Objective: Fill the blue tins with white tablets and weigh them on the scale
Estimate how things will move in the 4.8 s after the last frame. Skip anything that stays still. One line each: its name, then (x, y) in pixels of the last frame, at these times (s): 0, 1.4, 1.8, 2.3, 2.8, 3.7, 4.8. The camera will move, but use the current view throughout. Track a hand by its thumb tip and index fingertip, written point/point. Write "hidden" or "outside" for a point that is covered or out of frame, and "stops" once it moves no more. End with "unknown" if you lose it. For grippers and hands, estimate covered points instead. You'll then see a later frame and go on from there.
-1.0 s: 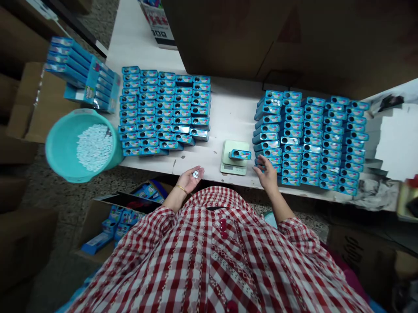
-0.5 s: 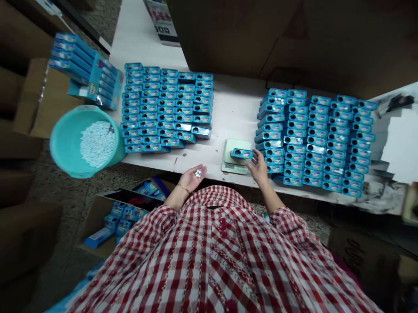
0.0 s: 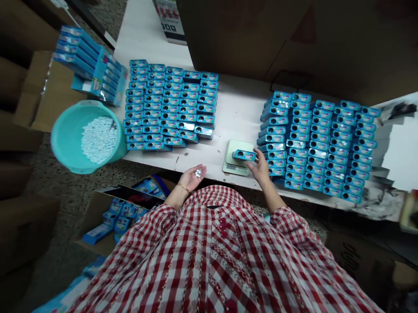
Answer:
blue tin: (245, 156) (246, 157) (246, 157) (246, 157) (246, 157) (215, 148) (205, 138)
blue tin: (277, 171) (277, 171) (277, 171) (277, 171) (277, 171) (277, 171) (256, 169)
small handful of white tablets: (198, 173) (229, 176) (240, 171) (233, 176) (208, 179) (184, 178) (213, 176)
left hand: (198, 169)/(201, 165) (232, 167)/(236, 165) (243, 166)/(248, 163) (233, 169)/(238, 165) (209, 175)/(209, 167) (186, 174)/(186, 168) (214, 172)/(215, 167)
right hand: (246, 162)/(254, 149) (233, 172)/(229, 171) (244, 171)/(238, 170) (242, 169)/(238, 168) (260, 156)/(256, 155) (219, 153)/(218, 144) (264, 174)/(257, 171)

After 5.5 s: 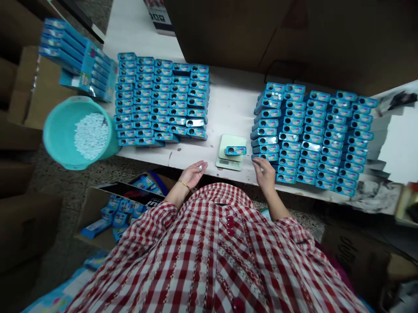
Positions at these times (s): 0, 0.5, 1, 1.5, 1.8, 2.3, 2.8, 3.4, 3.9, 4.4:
blue tin: (236, 150) (236, 150) (239, 151) (238, 150) (236, 151) (236, 151) (217, 156) (236, 148) stops
small handful of white tablets: (200, 168) (200, 167) hidden hidden hidden (200, 160) (202, 158) (205, 156) (201, 161) (201, 162)
left hand: (201, 170)/(202, 160) (202, 165)/(203, 160) (232, 151)/(236, 152) (231, 150)/(233, 153) (226, 146)/(227, 146) (199, 154)/(201, 155) (207, 147)/(214, 148) (202, 150)/(207, 148) (199, 156)/(203, 154) (201, 161)/(203, 154)
right hand: (256, 163)/(252, 161) (244, 159)/(248, 145) (254, 162)/(251, 157) (254, 166)/(251, 161) (244, 160)/(249, 146) (238, 155)/(239, 146) (228, 160)/(223, 149) (235, 152)/(239, 146) (257, 151)/(264, 140) (265, 151)/(265, 144)

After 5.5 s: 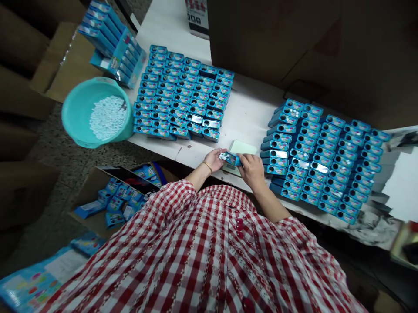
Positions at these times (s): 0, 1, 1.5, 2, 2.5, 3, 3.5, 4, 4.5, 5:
blue tin: (231, 159) (244, 156) stops
small handful of white tablets: (223, 156) (217, 174) (216, 175) (215, 176) (214, 178) (212, 174) (218, 173) (225, 171) (224, 163) (222, 168)
left hand: (221, 150)/(226, 149) (216, 167)/(221, 167) (213, 176)/(219, 175) (216, 175)/(219, 175) (215, 172)/(219, 171) (213, 171)/(216, 168) (224, 179)/(228, 173) (229, 168)/(234, 161) (226, 163)/(230, 155) (222, 186)/(227, 176)
right hand: (240, 166)/(238, 155) (222, 180)/(219, 176) (215, 184)/(211, 182) (214, 184)/(209, 183) (244, 158)/(241, 154) (268, 157)/(264, 155) (224, 181)/(218, 176) (234, 166)/(231, 166) (243, 155)/(240, 154) (219, 187)/(215, 184)

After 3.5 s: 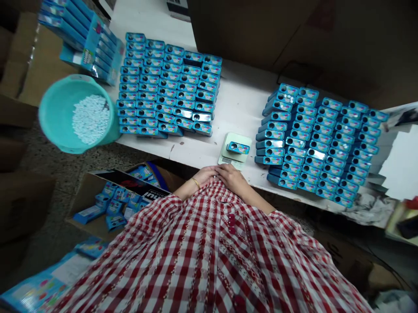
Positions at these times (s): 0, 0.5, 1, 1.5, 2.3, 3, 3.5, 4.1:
blue tin: (238, 148) (238, 148) (238, 148) (238, 148) (235, 147) (186, 135) (186, 130) (186, 130)
blue tin: (273, 160) (273, 160) (273, 160) (273, 160) (273, 160) (273, 160) (269, 160) (236, 149)
small handful of white tablets: (212, 168) (219, 166) (218, 157) (216, 163) (213, 172) (182, 154) (183, 144) (203, 163)
left hand: (219, 173)/(223, 167) (223, 162)/(227, 155) (220, 157)/(224, 149) (217, 181)/(222, 171) (215, 166)/(219, 165) (183, 149)/(184, 145) (187, 140)/(187, 138) (205, 158)/(207, 156)
right hand: (219, 176)/(213, 171) (228, 159)/(225, 160) (237, 147)/(234, 147) (214, 182)/(210, 179) (232, 161)/(231, 151) (194, 143)/(189, 135) (271, 165)/(268, 161) (234, 153)/(232, 151)

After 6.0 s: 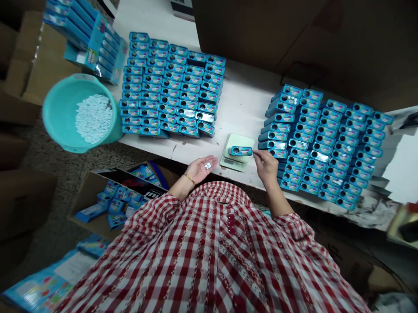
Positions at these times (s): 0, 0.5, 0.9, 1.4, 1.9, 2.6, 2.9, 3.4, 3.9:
blue tin: (241, 150) (241, 150) (240, 151) (177, 146) (168, 135) stops
blue tin: (278, 154) (278, 154) (278, 154) (278, 154) (272, 153) (239, 153) stops
small handful of white tablets: (208, 165) (208, 165) (201, 167) (176, 159) (177, 154) (206, 166) (201, 165) (201, 164) (214, 165)
left hand: (207, 160)/(213, 156) (208, 165)/(213, 155) (202, 165)/(206, 156) (176, 155)/(176, 147) (177, 150)/(177, 145) (207, 162)/(211, 156) (201, 161)/(205, 155) (201, 160)/(204, 154) (211, 156)/(220, 154)
right hand: (255, 155)/(251, 152) (256, 156)/(256, 149) (246, 155)/(248, 143) (180, 148)/(180, 142) (267, 161)/(267, 153) (239, 158)/(238, 152) (265, 163)/(265, 158) (253, 161)/(257, 153) (227, 170)/(222, 163)

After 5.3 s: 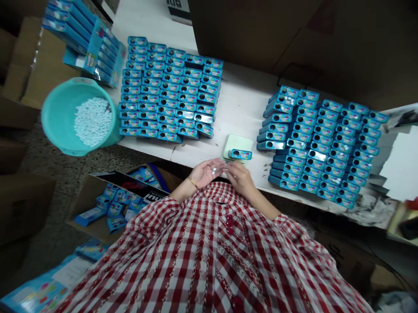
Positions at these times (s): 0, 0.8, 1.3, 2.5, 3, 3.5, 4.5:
handful of white tablets: hidden hidden hidden hidden hidden (137, 140) (177, 172)
left hand: (212, 162)/(220, 159) (214, 162)/(224, 164) (208, 162)/(219, 164) (110, 124)/(99, 120) unknown
right hand: (229, 169)/(223, 166) (221, 181)/(215, 178) (220, 176)/(216, 177) (234, 174)/(231, 169) (240, 176)/(237, 173) (250, 165)/(252, 158) (260, 150)/(259, 144)

